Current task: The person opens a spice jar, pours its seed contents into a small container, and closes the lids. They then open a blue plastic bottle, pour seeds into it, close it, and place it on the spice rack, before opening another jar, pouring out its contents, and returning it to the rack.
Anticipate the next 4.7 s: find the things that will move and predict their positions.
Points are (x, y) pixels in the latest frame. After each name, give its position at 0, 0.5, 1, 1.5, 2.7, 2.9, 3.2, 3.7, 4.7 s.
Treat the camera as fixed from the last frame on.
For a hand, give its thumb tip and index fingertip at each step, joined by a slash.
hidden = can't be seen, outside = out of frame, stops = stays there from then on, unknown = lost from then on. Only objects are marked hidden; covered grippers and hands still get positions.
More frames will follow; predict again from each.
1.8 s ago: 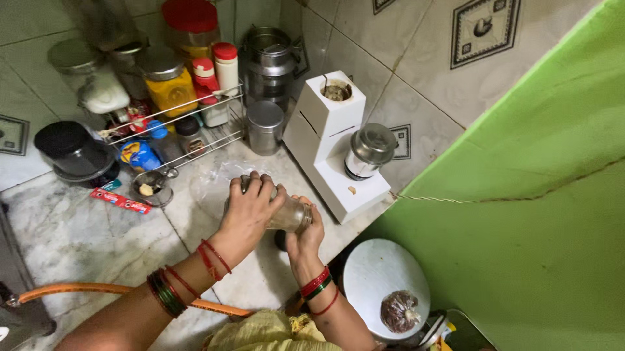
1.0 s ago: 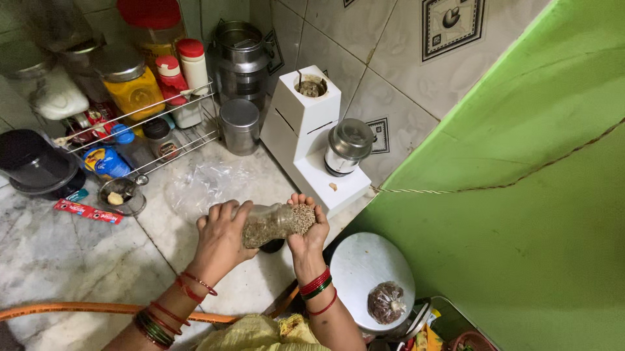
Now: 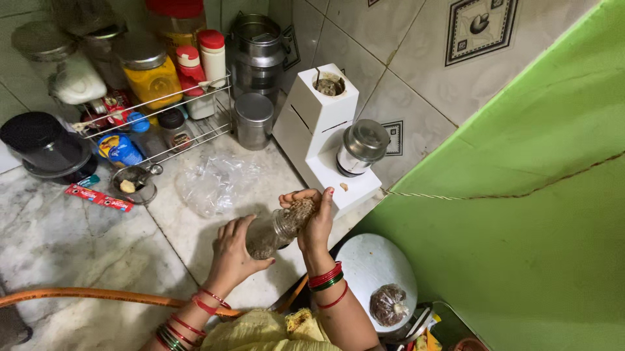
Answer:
glass spice jar: (270, 233) (259, 235) (252, 238) (241, 241) (243, 239) (241, 247) (228, 258) (232, 284) (224, 239)
black jar lid: (281, 242) (281, 242) (281, 242) hidden (267, 229) (262, 241) (249, 256) (254, 285) (250, 232)
left hand: (271, 261)/(253, 213) (272, 257)/(244, 216) (268, 258)/(239, 218) (262, 263)/(234, 220) (250, 264)/(230, 220) (249, 269)/(236, 223) (238, 285)/(243, 231) (234, 305)/(256, 253) (235, 259)/(220, 211)
right hand: (334, 189)/(298, 198) (322, 192)/(267, 196) (311, 216)/(259, 176) (235, 271)/(223, 194) (264, 255)/(263, 209) (258, 267)/(246, 222) (260, 276)/(239, 265) (270, 310)/(246, 307) (236, 254)/(243, 209)

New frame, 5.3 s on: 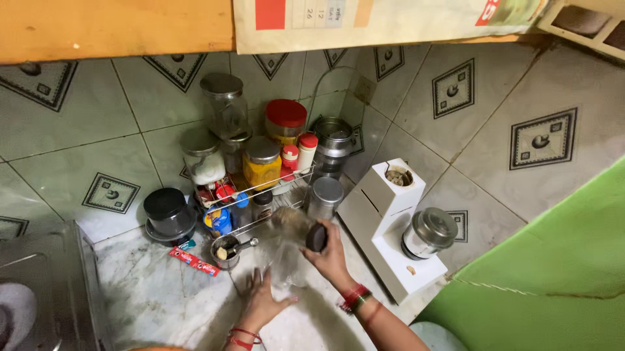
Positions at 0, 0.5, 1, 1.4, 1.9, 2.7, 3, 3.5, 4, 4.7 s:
glass spice jar: (296, 228) (288, 193) (286, 194) (286, 194) (288, 194) (293, 193) stops
black jar lid: (316, 237) (296, 196) (294, 196) (292, 196) hidden hidden hidden hidden hidden hidden
small coffee jar with dark lid: (263, 205) (263, 205) (263, 205) (263, 205) (263, 205) (268, 202) (289, 218) (325, 229) (329, 235) (329, 235)
clear plastic bag: (289, 261) (289, 261) (289, 261) (289, 261) (289, 261) (289, 261) (290, 257) (350, 254) (355, 252) (355, 252)
left hand: (297, 299)/(267, 261) (299, 327)/(275, 297) (297, 330)/(277, 299) (297, 331)/(278, 299) (294, 332)/(277, 299) (295, 331)/(278, 299) (294, 333)/(282, 293) (295, 333)/(281, 299) (292, 331)/(280, 297) (294, 328)/(281, 294)
right hand: (301, 250)/(319, 220) (286, 208)/(301, 182) (291, 210)/(296, 180) (300, 204)/(295, 183) (289, 211)/(283, 202) (261, 207)/(276, 191) (280, 223)/(297, 210) (317, 236)/(326, 218) (264, 194)/(266, 189) (264, 193)/(270, 190)

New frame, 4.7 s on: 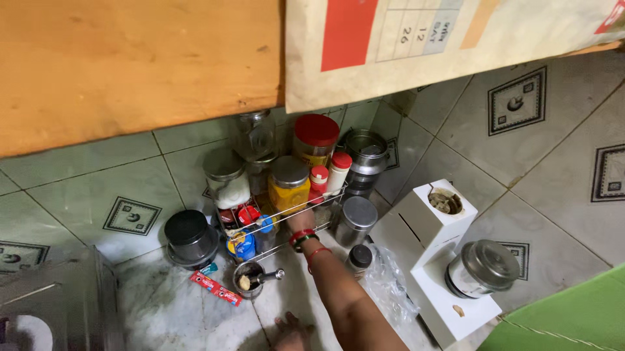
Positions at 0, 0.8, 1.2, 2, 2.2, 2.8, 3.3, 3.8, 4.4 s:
light blue plastic bottle: hidden (297, 211) (311, 241) outside outside outside outside outside outside
light blue bottle cap: hidden hidden (325, 244) outside outside outside outside outside outside
left hand: outside/(303, 323) outside/(306, 324) (328, 345)/(309, 307) outside/(340, 337) outside outside outside outside outside/(335, 332)
right hand: (285, 207)/(291, 204) (288, 215)/(304, 207) (313, 249)/(327, 237) (347, 350)/outside outside outside outside outside outside/(381, 349)

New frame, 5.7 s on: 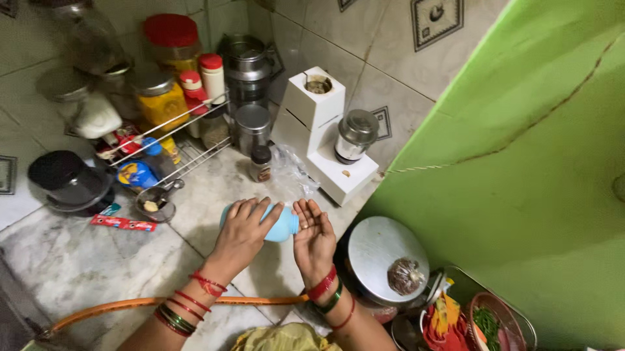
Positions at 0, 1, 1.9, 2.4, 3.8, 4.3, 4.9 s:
light blue plastic bottle: (260, 221) (317, 210) (312, 200) (282, 216) (284, 224) stops
left hand: (260, 227)/(279, 204) (326, 212)/(335, 192) (317, 214)/(304, 181) (294, 226)/(274, 198) (284, 237)/(276, 206) (287, 238)/(276, 208) (290, 237)/(276, 209)
right hand: (326, 212)/(310, 202) (362, 206)/(355, 202) (334, 191)/(325, 185) (326, 178)/(314, 168) (324, 182)/(309, 191) (329, 181)/(303, 198) (334, 189)/(295, 197)

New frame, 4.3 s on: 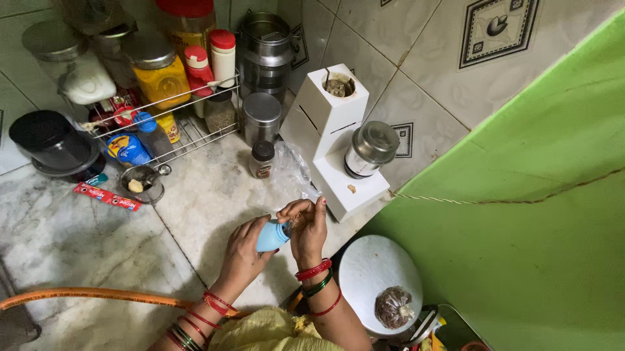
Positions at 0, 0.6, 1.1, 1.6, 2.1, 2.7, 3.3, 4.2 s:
light blue plastic bottle: (270, 236) (269, 236) (269, 237) (269, 230) (259, 207) (262, 199) (279, 216) (280, 217)
left hand: (270, 251)/(264, 217) (274, 250)/(264, 218) (277, 251)/(266, 217) (272, 244)/(266, 208) (263, 216)/(287, 197) (268, 209)/(293, 190) (289, 222)/(308, 197) (306, 221)/(309, 203)
right hand: (326, 200)/(294, 213) (329, 213)/(284, 214) (327, 227)/(277, 203) (342, 214)/(305, 188) (311, 207)/(292, 196) (313, 204)/(295, 193) (339, 205)/(325, 193) (332, 209)/(321, 203)

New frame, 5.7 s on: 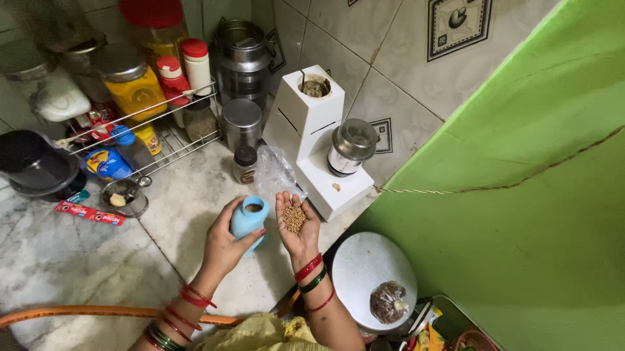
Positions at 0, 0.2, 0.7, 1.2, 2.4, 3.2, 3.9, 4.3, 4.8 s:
light blue plastic bottle: (248, 222) (249, 236) (257, 235) (258, 238) (257, 239) (244, 240) (199, 233) (197, 236) (185, 238)
left hand: (260, 232)/(243, 198) (259, 248)/(245, 215) (257, 249)/(250, 217) (259, 251)/(252, 218) (262, 253)/(252, 221) (255, 251)/(238, 221) (217, 242)/(193, 214) (214, 245)/(190, 217) (201, 246)/(177, 219)
right hand: (305, 202)/(296, 198) (306, 201)/(299, 198) (307, 198)/(295, 198) (309, 197)/(294, 205) (306, 200)/(267, 212) (298, 222)/(279, 209) (267, 283)/(268, 278) (254, 288)/(252, 281) (260, 263)/(258, 262)

